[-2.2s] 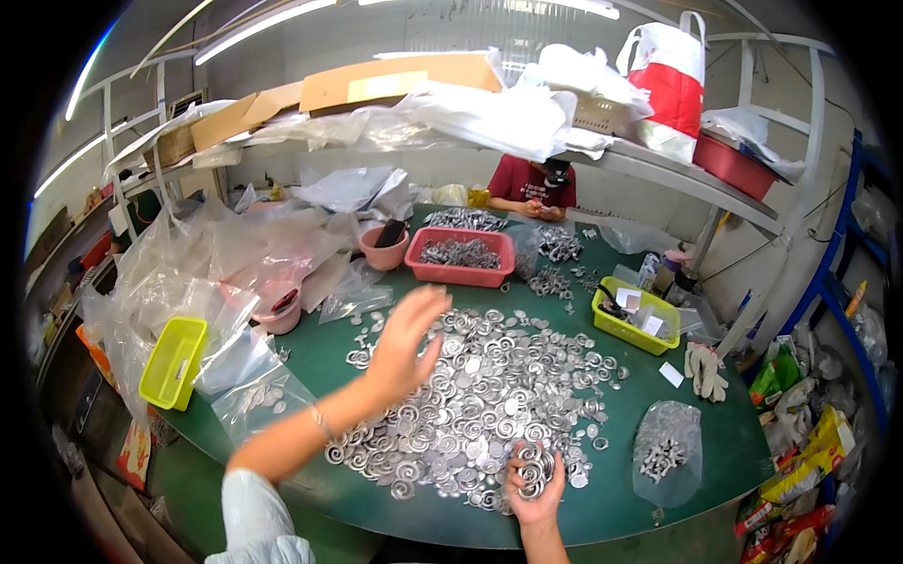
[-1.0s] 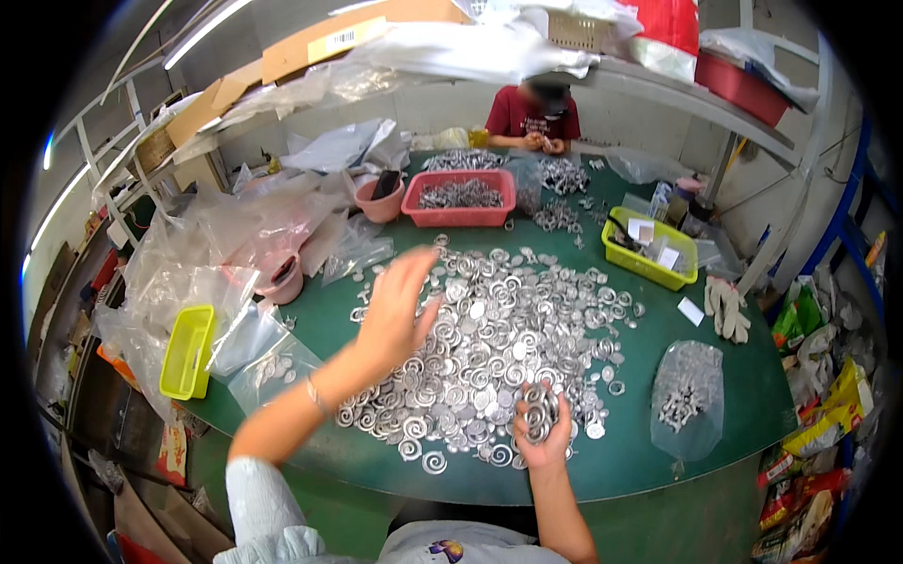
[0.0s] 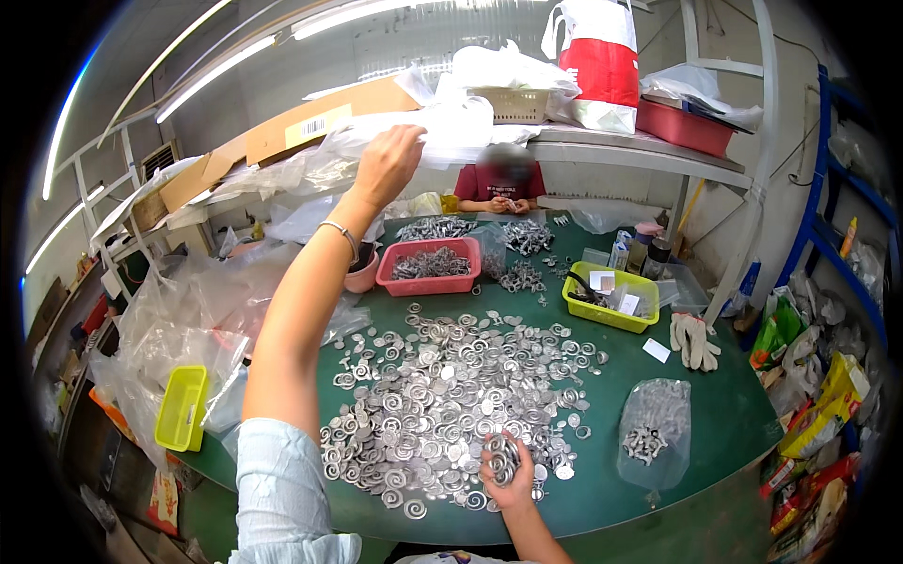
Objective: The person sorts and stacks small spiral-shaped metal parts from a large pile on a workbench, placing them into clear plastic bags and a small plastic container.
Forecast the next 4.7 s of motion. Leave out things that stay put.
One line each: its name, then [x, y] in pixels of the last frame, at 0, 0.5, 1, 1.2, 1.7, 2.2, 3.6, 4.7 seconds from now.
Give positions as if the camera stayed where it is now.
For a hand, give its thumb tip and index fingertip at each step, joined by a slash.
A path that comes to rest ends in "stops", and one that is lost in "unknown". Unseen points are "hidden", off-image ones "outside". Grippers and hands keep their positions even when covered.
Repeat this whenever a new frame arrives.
clear plastic bag: hidden [418, 136] [408, 126] [365, 138] [228, 294] [401, 440] [414, 424] [436, 454]
handful of metal spirals: [504, 458] [462, 233] [430, 142] [423, 141] [431, 156] [509, 411] [502, 502] [462, 505]
left hand: [422, 147]/[422, 137] [391, 139]/[391, 136] [385, 110]/[389, 110] [336, 109]/[342, 104] [208, 228]/[221, 218] [354, 389]/[343, 378] [411, 468]/[415, 452] [438, 474]/[433, 469]
right hand: [519, 441]/[505, 433] [465, 190]/[448, 201] [431, 113]/[420, 126] [428, 117]/[419, 122] [423, 120]/[420, 140] [513, 378]/[496, 385] [513, 481]/[494, 474] [473, 483]/[444, 472]

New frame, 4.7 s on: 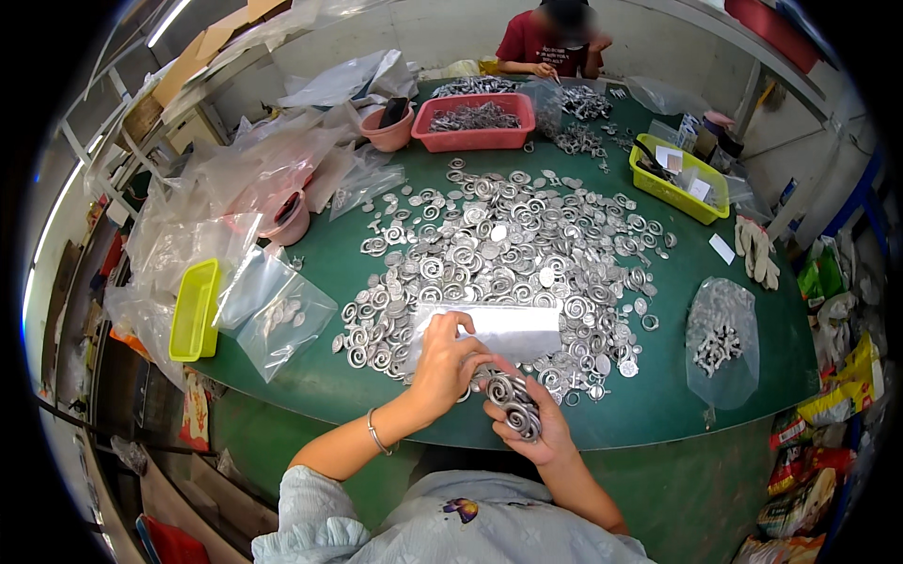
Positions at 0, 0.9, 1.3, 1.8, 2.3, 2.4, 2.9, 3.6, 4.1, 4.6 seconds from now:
clear plastic bag: [487, 336] [566, 346] [660, 214] [660, 264] [657, 254] stops
handful of metal spirals: [514, 403] [545, 337] [650, 189] hidden hidden hidden hidden hidden hidden hidden
left hand: [487, 361]/[481, 354] [563, 422]/[585, 409] [667, 293]/[678, 281] [651, 251]/[659, 229] [563, 351]/[560, 297] [516, 360]/[516, 320] [499, 348]/[516, 340] [493, 336]/[519, 334] [491, 339]/[514, 338] [485, 331]/[506, 331]
right hand: [531, 376]/[494, 358] [569, 315]/[541, 313] [688, 188]/[656, 164] [654, 218]/[640, 212] [609, 346]/[613, 326] [578, 359]/[578, 344] [542, 318]/[555, 309] [510, 319]/[518, 309] [508, 302]/[512, 286] [498, 314]/[504, 293]

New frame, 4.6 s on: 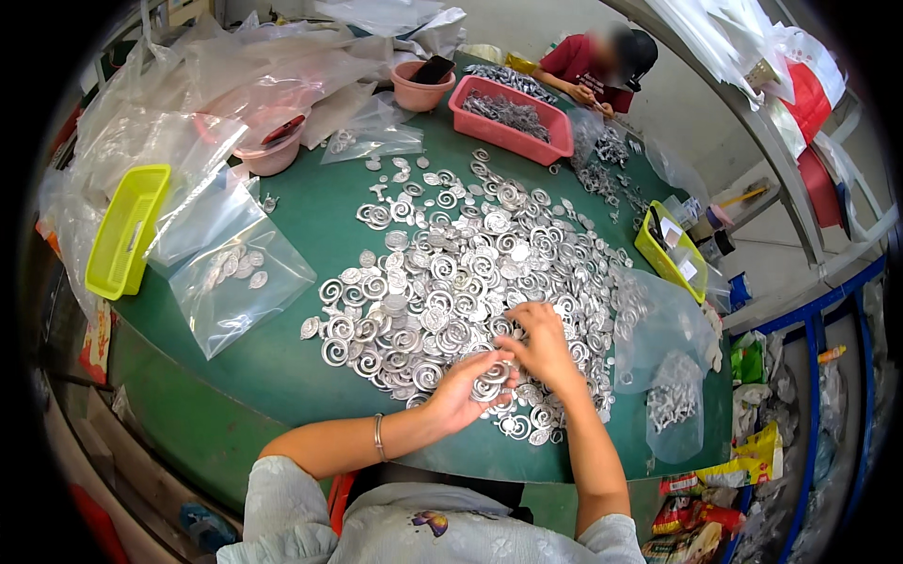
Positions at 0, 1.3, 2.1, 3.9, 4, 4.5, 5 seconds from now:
handful of metal spirals: [491, 382] [499, 399] [491, 387] [499, 385] stops
left hand: [492, 355]/[510, 359] [506, 379]/[525, 374] [501, 357]/[519, 344] [502, 351]/[525, 346] [506, 361]/[530, 349] [489, 339]/[527, 350] [493, 345]/[526, 354]
right hand: [502, 337]/[512, 317] [486, 321]/[492, 301] [491, 291]/[479, 269] [483, 314]/[486, 299] [465, 320]/[470, 300] [524, 306]/[524, 302] [471, 297]/[462, 275]

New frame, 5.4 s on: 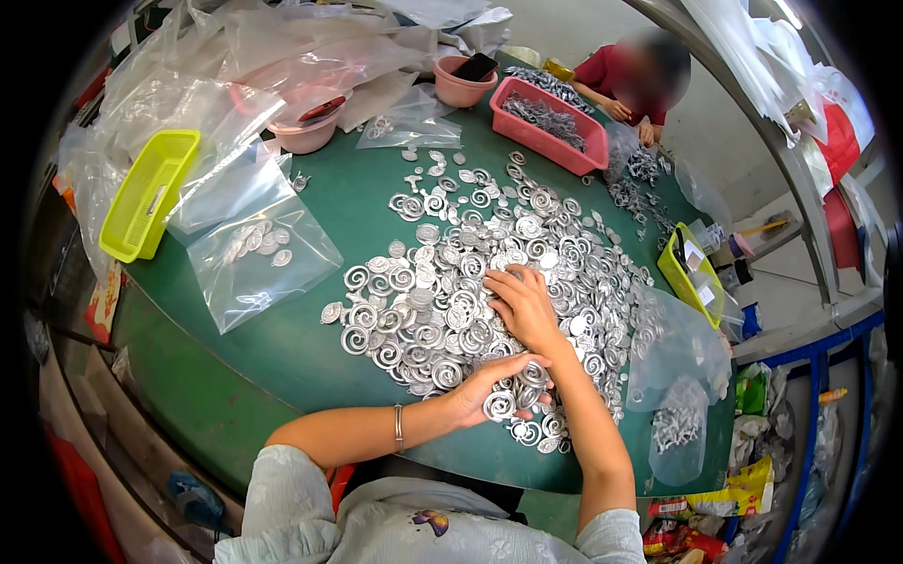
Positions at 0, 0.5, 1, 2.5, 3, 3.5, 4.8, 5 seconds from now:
handful of metal spirals: [516, 392] [514, 390] [518, 412] [518, 436] [519, 434] [520, 430] [515, 420] [543, 428]
left hand: [522, 354]/[547, 364] [509, 341]/[541, 363] [535, 379]/[558, 394] [545, 416]/[561, 425] [543, 415]/[559, 426] [545, 406]/[559, 416] [537, 393]/[541, 395] [566, 400]/[571, 404]
right hand: [495, 302]/[490, 283] [525, 343]/[520, 343] [486, 347]/[486, 316] [507, 347]/[508, 328] [478, 358]/[482, 334] [546, 319]/[536, 321] [563, 412]/[570, 396] [600, 420]/[602, 403]

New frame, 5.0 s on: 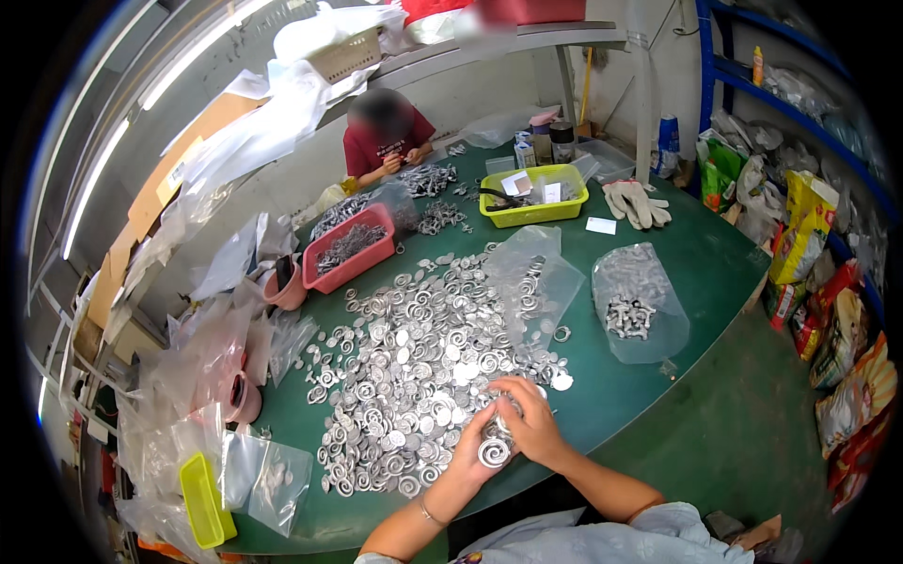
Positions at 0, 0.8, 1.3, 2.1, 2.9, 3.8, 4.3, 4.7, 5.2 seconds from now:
handful of metal spirals: [498, 437] [514, 320] [527, 344] [537, 289] stops
handful of metal spirals: hidden hidden hidden hidden hidden [464, 509] [471, 502] [483, 504] [481, 503]
left hand: [488, 406]/[504, 402] [494, 289]/[507, 287] [514, 317]/[523, 319] [471, 376]/[480, 361] [426, 495]/[420, 476] [456, 492]/[467, 486] [451, 483]/[472, 469] [476, 495]/[490, 476] [465, 486]/[488, 473]
right hand: [502, 400]/[496, 387] [543, 327]/[570, 300] [559, 302]/[553, 298] [566, 310]/[573, 293] [455, 412]/[453, 404] [448, 444]/[441, 435] [476, 456]/[472, 448] [503, 454]/[495, 435] [497, 483]/[499, 471]

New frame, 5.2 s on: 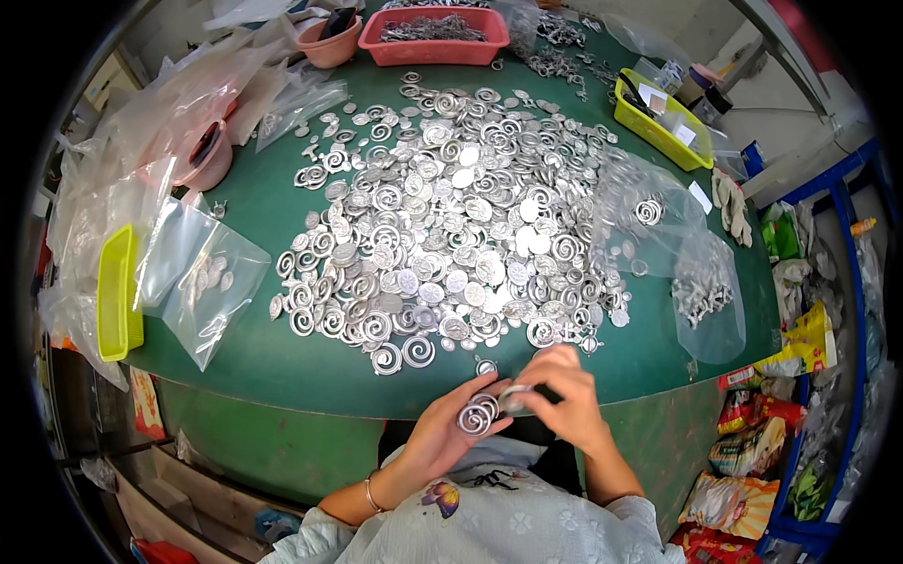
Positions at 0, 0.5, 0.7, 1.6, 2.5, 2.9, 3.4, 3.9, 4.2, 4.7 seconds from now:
handful of metal spirals: [478, 413] [503, 476] [504, 464] [519, 361] [529, 342] [524, 337] [523, 341] [524, 335] stops
left hand: [472, 387]/[496, 376] [521, 475]/[534, 474] [522, 471]/[534, 468] [523, 327]/[547, 327] [533, 321]/[556, 313] [525, 307]/[544, 298] [521, 310]/[540, 318] [521, 302]/[543, 299] [519, 306]/[544, 297] [533, 316]/[548, 297]
right hand: [512, 399]/[525, 388] [533, 343]/[548, 330] [549, 358]/[560, 353] [553, 355]/[559, 346] [560, 264]/[570, 237] [545, 336]/[549, 321] [589, 282]/[606, 266] [577, 326]/[584, 313] [595, 306]/[615, 280] [599, 296]/[606, 274]

